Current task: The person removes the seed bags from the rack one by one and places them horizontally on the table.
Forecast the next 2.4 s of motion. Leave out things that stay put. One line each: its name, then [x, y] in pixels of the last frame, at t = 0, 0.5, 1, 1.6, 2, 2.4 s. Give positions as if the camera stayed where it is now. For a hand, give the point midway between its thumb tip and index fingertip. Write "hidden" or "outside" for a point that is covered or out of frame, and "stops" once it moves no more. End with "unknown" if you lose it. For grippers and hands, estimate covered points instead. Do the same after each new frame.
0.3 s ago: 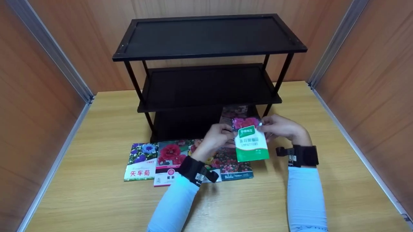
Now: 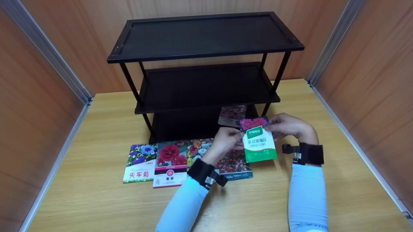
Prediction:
green and white seed bag with magenta flowers: [258, 140] [263, 147] [262, 150] stops
left hand: [241, 135] [245, 141] [244, 146] stops
right hand: [263, 130] [266, 137] [264, 142] [265, 143] [265, 143] [267, 139]

